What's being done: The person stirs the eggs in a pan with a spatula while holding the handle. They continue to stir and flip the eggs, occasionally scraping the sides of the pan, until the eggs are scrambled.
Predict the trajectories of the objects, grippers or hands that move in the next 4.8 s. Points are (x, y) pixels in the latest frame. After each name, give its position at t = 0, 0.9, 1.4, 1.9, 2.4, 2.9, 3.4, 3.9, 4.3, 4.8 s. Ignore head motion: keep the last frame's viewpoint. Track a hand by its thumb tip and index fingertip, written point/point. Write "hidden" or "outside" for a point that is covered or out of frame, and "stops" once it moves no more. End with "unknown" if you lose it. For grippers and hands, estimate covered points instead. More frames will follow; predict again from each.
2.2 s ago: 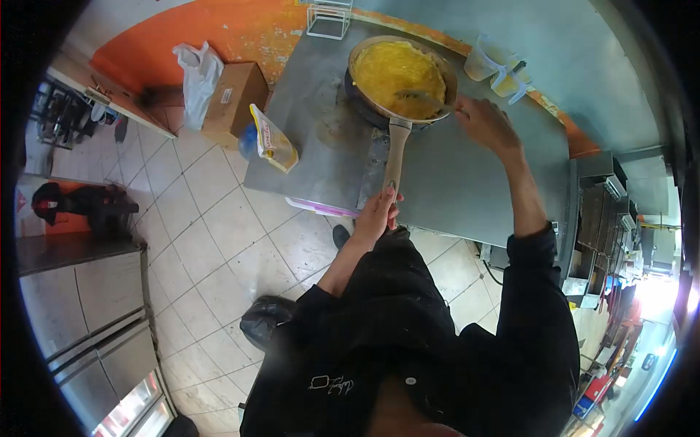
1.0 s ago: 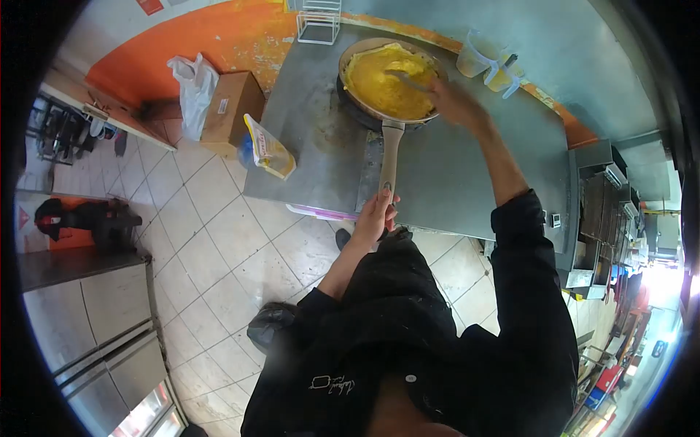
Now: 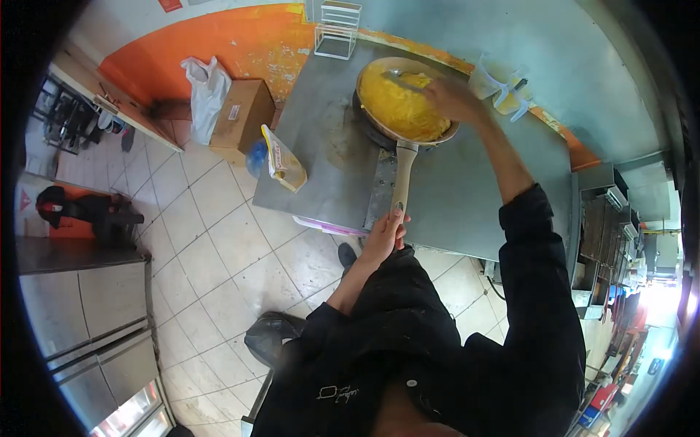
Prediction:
slotted spatula: (407, 85) (450, 108) (432, 128) (434, 115) (403, 112) (428, 87) (464, 93) (407, 97) (440, 120) (425, 116)
right hand: (428, 90)/(437, 94) (476, 124)/(478, 126) (464, 141)/(464, 141) (461, 125)/(460, 129) (439, 125)/(438, 131) (449, 98)/(450, 95) (486, 108)/(487, 103) (429, 113)/(428, 114) (465, 137)/(461, 133) (450, 129)/(449, 127)

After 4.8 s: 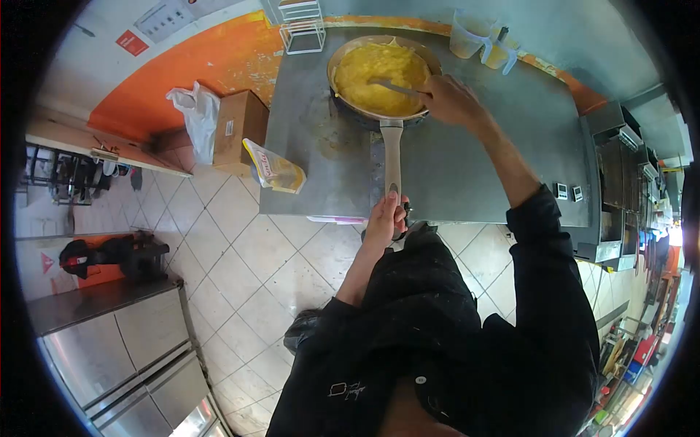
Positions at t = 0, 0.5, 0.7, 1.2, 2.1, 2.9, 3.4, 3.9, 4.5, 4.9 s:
slotted spatula: (400, 90) (415, 82) (398, 87) (418, 80) (412, 88) (408, 83) (417, 91) (400, 79) (434, 78) (396, 67)
right hand: (429, 96)/(429, 94) (438, 80)/(443, 85) (425, 90)/(427, 95) (443, 79)/(444, 78) (439, 90)/(442, 96) (429, 88)/(429, 92) (444, 93)/(441, 97) (420, 91)/(422, 92) (462, 80)/(461, 79) (426, 76)/(428, 75)

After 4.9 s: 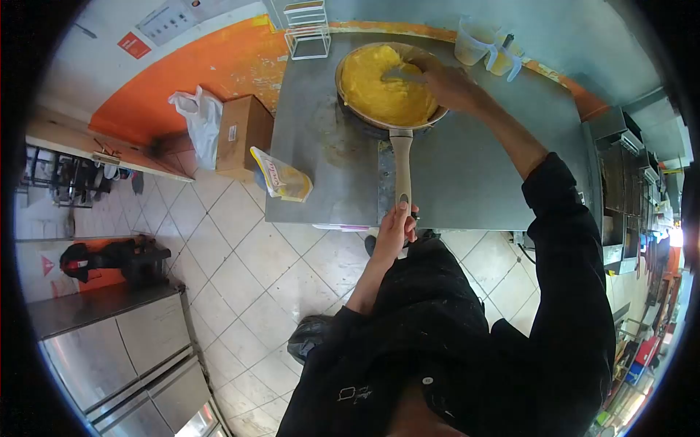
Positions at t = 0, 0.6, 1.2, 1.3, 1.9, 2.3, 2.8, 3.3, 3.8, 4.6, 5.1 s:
slotted spatula: (406, 75) (459, 69) (389, 55) (380, 69) (458, 100) (438, 88) (425, 94) (398, 86) (447, 67) (423, 117) (378, 65)
right hand: (436, 86)/(438, 84) (494, 63)/(495, 64) (412, 48)/(425, 54) (410, 60)/(419, 64) (489, 92)/(486, 90) (463, 101)/(463, 100) (464, 94)/(468, 97) (428, 89)/(432, 94) (471, 62)/(473, 61) (462, 129)/(448, 118) (399, 69)/(401, 71)

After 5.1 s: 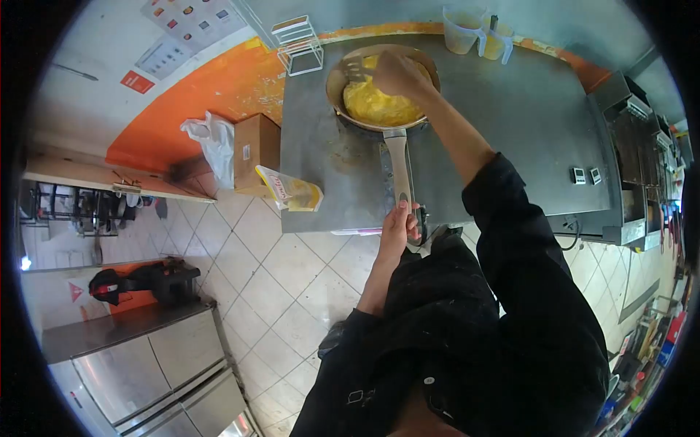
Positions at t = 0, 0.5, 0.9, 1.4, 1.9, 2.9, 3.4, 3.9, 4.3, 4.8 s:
slotted spatula: (359, 71) (411, 101) (401, 110) (404, 95) (385, 102) (397, 113) (394, 96) (405, 105) (403, 97) (396, 101)
beige frying pan: (384, 90) (382, 89) (382, 89) (382, 89) (378, 88) (373, 91) stops
left hand: (403, 200)/(418, 207) (403, 197)/(418, 202) (387, 217)/(405, 220) (407, 226)/(401, 233) (387, 173)/(405, 183) (390, 172)/(412, 183) (391, 171)/(413, 180) (393, 177)/(409, 180) (393, 197)/(389, 192) (481, 166)/(509, 132)
right hand: (379, 72)/(383, 72) (454, 99)/(447, 97) (442, 116)/(439, 115) (436, 95)/(431, 88) (412, 102)/(405, 95) (421, 111)/(415, 106) (425, 97)/(417, 88) (431, 103)/(423, 93) (430, 93)/(425, 88) (421, 98)/(422, 94)

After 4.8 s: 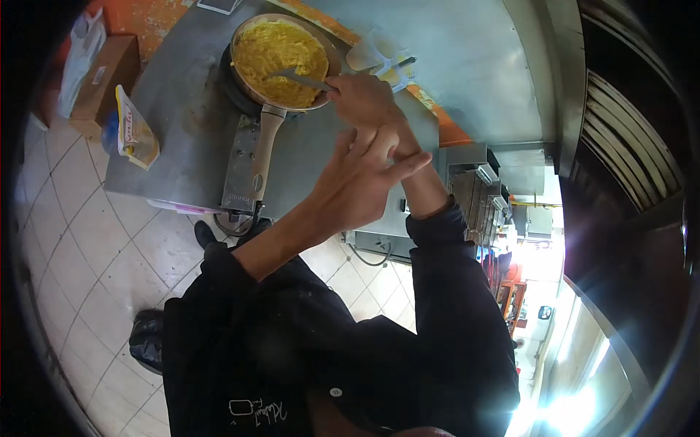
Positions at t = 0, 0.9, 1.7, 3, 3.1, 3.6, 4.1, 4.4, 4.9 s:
slotted spatula: (304, 81) (310, 94) (303, 70) (321, 86) (314, 73) (298, 78) (310, 71) (309, 81) (333, 62)
left hand: (379, 177)/(424, 159) (267, 153)/(271, 164) (267, 146)/(271, 170) (268, 165)/(281, 176) (273, 168)/(284, 179) (269, 166)/(281, 175) stops
right hand: (333, 91)/(331, 87) (336, 101)/(329, 96) (329, 87)/(326, 82) (346, 93)/(340, 85) (337, 86)/(332, 77) (327, 85)/(321, 79) (335, 80)/(333, 77) (332, 83)/(328, 82) (373, 74)/(370, 72)

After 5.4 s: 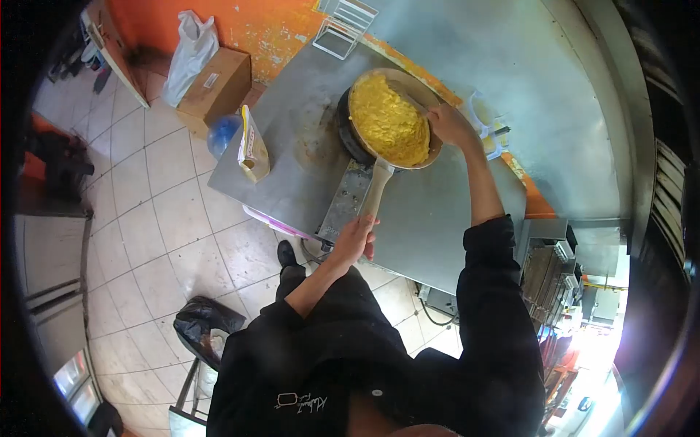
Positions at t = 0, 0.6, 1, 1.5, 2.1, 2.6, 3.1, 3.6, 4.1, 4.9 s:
slotted spatula: (412, 101) (445, 160) (419, 126) (442, 119) (435, 151) (415, 147) (452, 156) (442, 163) (447, 159) (443, 154)
beige frying pan: (395, 119) (400, 119) (400, 120) (400, 120) (403, 121) (406, 121) (411, 124) (410, 122) (408, 121) (403, 118)
right hand: (431, 113)/(430, 117) (476, 176)/(469, 168) (440, 148)/(438, 144) (461, 125)/(461, 128) (466, 173)/(459, 162) (436, 172)/(432, 170) (480, 174)/(474, 171) (474, 170)/(466, 167) stops

